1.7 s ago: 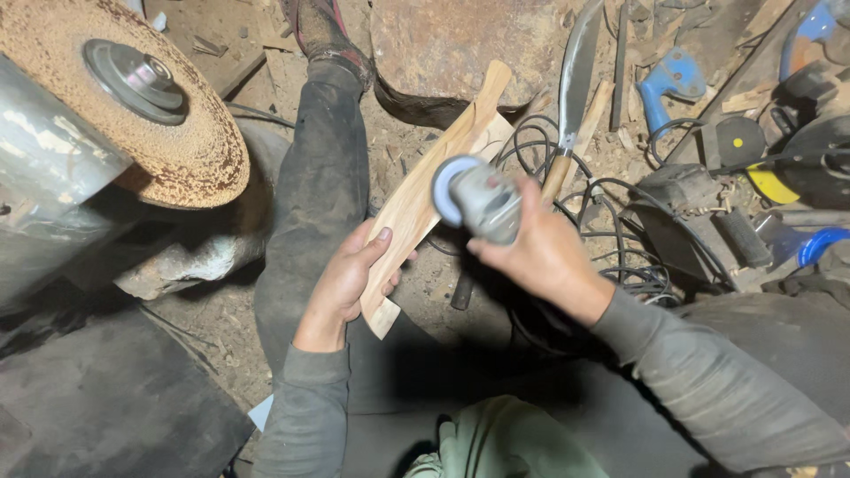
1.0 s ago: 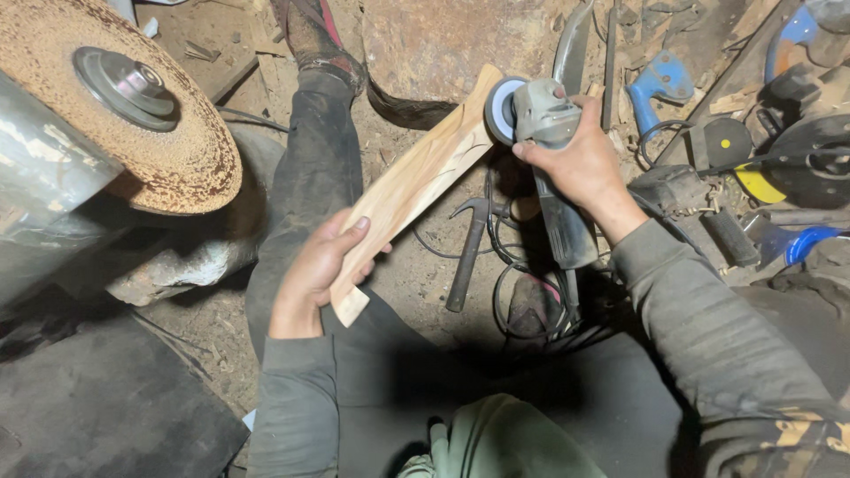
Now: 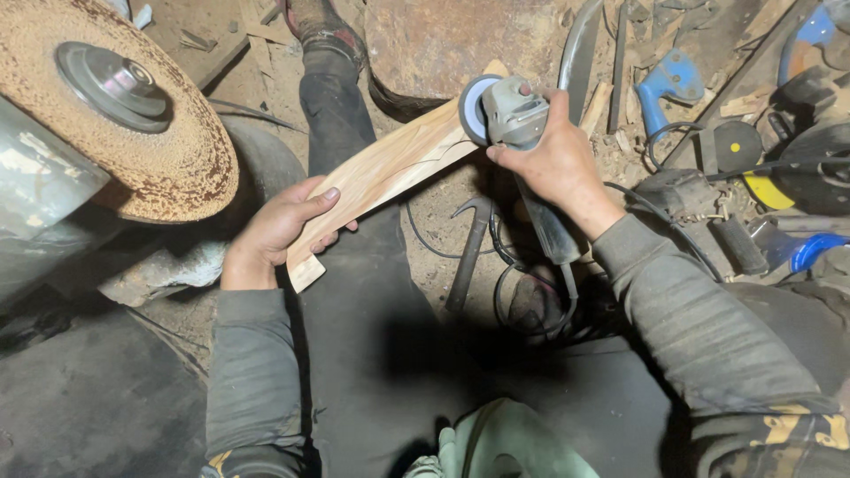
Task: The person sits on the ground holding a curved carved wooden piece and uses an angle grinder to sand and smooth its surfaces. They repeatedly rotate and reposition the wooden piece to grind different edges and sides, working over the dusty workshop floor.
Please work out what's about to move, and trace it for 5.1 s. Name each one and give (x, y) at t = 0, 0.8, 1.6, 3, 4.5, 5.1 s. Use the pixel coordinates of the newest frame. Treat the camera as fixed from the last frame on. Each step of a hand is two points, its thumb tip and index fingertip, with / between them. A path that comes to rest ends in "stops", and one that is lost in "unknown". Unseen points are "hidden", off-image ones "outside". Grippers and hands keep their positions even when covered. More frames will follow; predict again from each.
curved carved wooden piece: (393, 166) (395, 169) (395, 166) (396, 167) (420, 179) (420, 182)
handheld angle grinder: (531, 159) (507, 174) (532, 157) (483, 178) (538, 187) (557, 178)
left hand: (336, 191)/(352, 184) (340, 196)/(355, 191) (339, 195)/(355, 191) (341, 196)/(355, 189) (362, 218)/(377, 213) (365, 223)/(380, 213)
right hand: (492, 154)/(546, 90) (474, 184)/(518, 122) (493, 152)/(548, 92) (460, 198)/(500, 126) (499, 181)/(553, 123) (519, 166)/(577, 116)

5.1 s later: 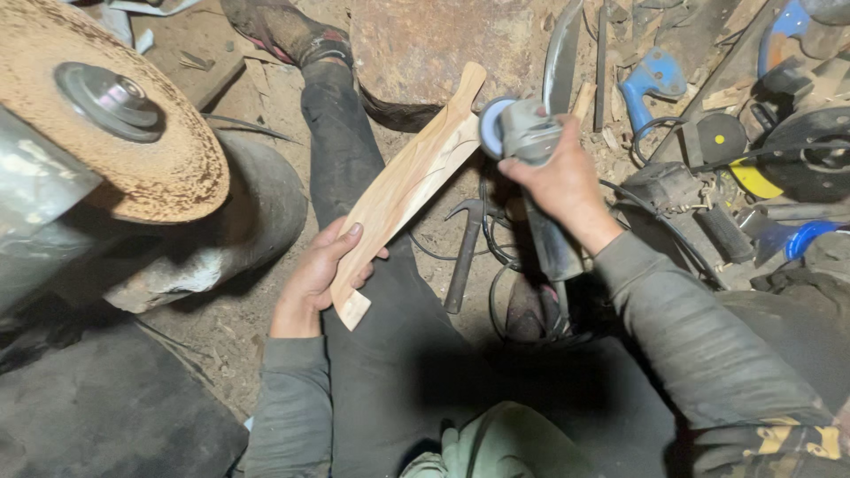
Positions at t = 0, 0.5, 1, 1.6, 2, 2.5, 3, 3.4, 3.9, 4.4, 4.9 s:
curved carved wooden piece: (409, 185) (449, 104) (499, 52) (450, 35) (456, 42) (446, 49) stops
handheld angle grinder: (541, 175) (757, 179) (760, 171) (619, 194) (581, 198) (543, 190) (558, 184) (540, 186) (553, 186) (550, 187) (543, 187)
left hand: (357, 226)/(372, 217) (496, 129)/(487, 104) (393, 75)/(359, 67) (452, 142)/(459, 139) (449, 118)/(463, 123) (457, 138)/(473, 144) stops
right hand: (502, 165)/(556, 115) (742, 156)/(765, 114) (745, 140)/(847, 88) (581, 182)/(660, 129) (545, 187)/(612, 138) (511, 175)/(569, 135) (528, 168)/(589, 130) (508, 174)/(564, 133) (522, 168)/(583, 132) (520, 170)/(579, 135) (512, 173)/(569, 134)

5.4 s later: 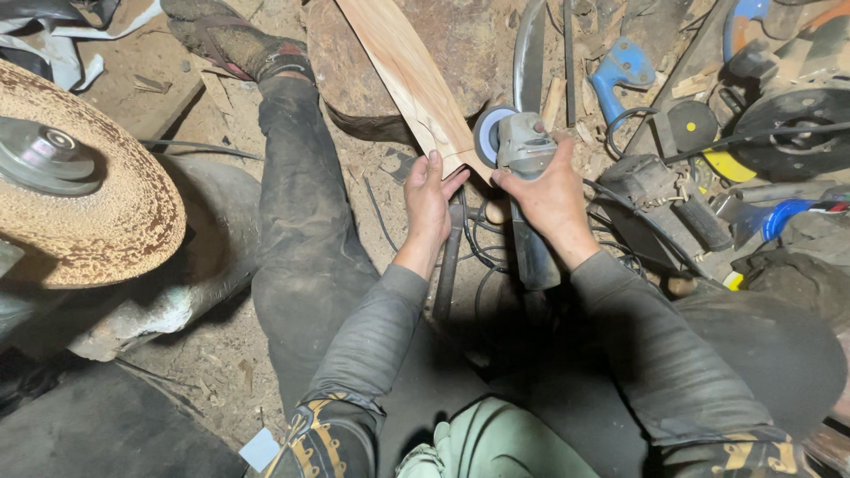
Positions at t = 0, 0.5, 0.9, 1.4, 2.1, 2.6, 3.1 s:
curved carved wooden piece: (402, 62) (402, 63) (402, 63) (402, 63) (415, 69) (408, 165) (418, 179)
handheld angle grinder: (530, 190) (517, 190) (524, 190) (529, 189) (528, 180) (501, 206) (453, 261)
left hand: (432, 152)/(448, 149) (433, 152)/(449, 151) (434, 153)/(451, 153) (434, 153)/(451, 152) (414, 162)/(427, 159) (342, 226)/(352, 218) (330, 244)/(340, 237)
right hand: (497, 175)/(555, 133) (484, 178)/(537, 132) (490, 176)/(545, 132) (495, 176)/(553, 132) (495, 166)/(552, 123) (467, 206)/(512, 145) (432, 278)/(456, 205)

